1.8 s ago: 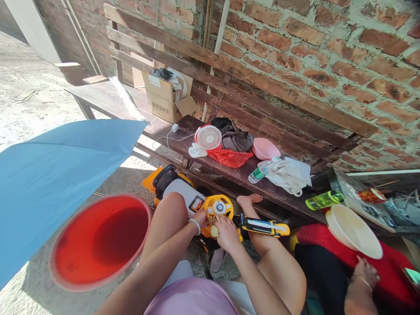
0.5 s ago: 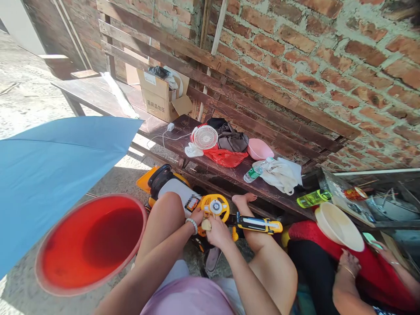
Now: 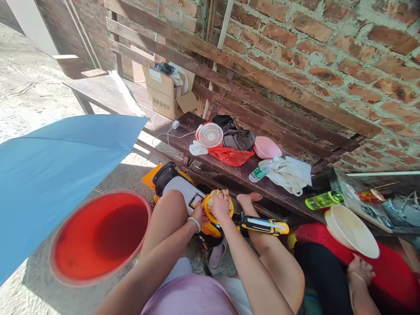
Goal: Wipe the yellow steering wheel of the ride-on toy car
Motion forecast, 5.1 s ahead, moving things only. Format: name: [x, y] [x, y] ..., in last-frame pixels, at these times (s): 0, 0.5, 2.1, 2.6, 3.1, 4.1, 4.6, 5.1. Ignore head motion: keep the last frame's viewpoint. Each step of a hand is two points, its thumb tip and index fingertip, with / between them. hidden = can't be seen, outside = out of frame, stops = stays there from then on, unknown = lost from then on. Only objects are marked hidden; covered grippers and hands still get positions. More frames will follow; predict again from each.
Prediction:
pale yellow cleaning cloth: [215, 197] [214, 225] [226, 200] [212, 212] [225, 195] [224, 196] [223, 197] [213, 222]
right hand: [216, 203]/[214, 197] [219, 235]/[213, 220] [225, 205]/[226, 194] [210, 228]/[204, 216] [224, 204]/[220, 195] unknown

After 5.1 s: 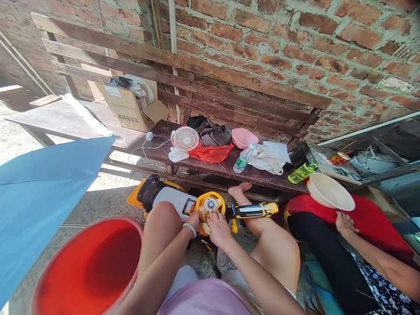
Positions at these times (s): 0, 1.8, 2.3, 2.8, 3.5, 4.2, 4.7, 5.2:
pale yellow cleaning cloth: [208, 222] [199, 204] [214, 218] [196, 198] [219, 205] [211, 201] [208, 204] [205, 204]
left hand: [203, 207]/[205, 207] [194, 205]/[201, 203] [203, 212]/[204, 210] stops
right hand: [210, 227]/[207, 223] [195, 216]/[191, 213] [217, 228]/[210, 216] [197, 206]/[191, 204] [216, 215]/[219, 205] [211, 212]/[208, 200] [213, 206]/[208, 201] [210, 206]/[207, 202]

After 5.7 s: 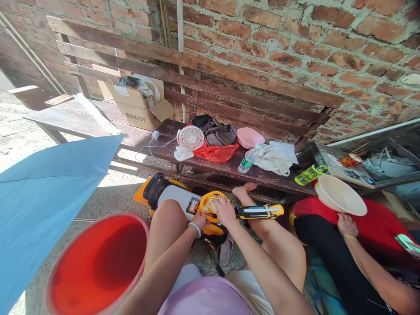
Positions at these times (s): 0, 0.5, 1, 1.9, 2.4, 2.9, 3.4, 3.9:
pale yellow cleaning cloth: [215, 205] [239, 207] [235, 209] [251, 211] [240, 206] [251, 206] [262, 205] [236, 211]
right hand: [219, 211]/[214, 206] [244, 212]/[238, 203] [238, 215]/[232, 207] [252, 216]/[246, 208] [244, 210]/[240, 206] unknown

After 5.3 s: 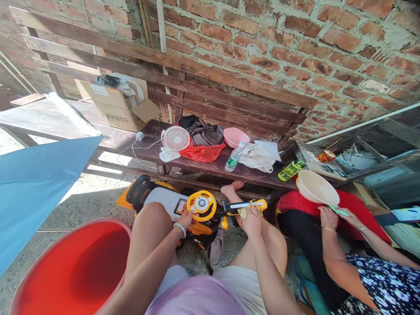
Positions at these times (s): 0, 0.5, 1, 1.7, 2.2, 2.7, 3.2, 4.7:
pale yellow cleaning cloth: [245, 213] [242, 204] [229, 203] [233, 206] [256, 202] [253, 205] [234, 207] [222, 195]
right hand: [245, 218]/[246, 208] [244, 211]/[240, 200] [230, 204]/[228, 203] [234, 209]/[231, 203] [260, 206]/[258, 199] [247, 209]/[257, 203] [232, 214]/[231, 201] [222, 198]/[222, 196]

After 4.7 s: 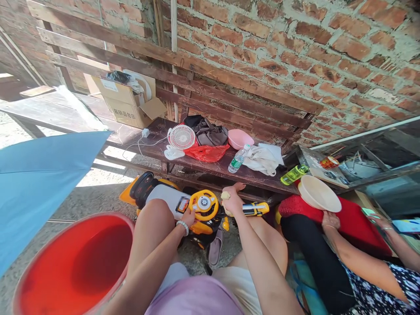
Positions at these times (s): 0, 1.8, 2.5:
pale yellow cleaning cloth: [225, 196] hidden [240, 230]

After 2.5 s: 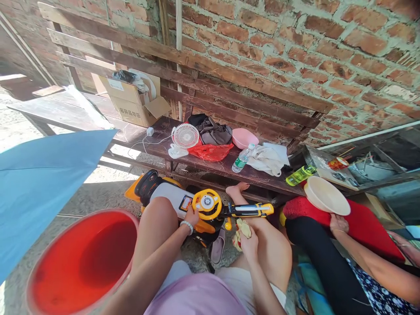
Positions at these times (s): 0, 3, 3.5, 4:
pale yellow cleaning cloth: [243, 229] [207, 193] [196, 216] [204, 198]
right hand: [238, 225]/[240, 222] [210, 199]/[205, 191] [199, 219]/[193, 211] [208, 204]/[200, 194]

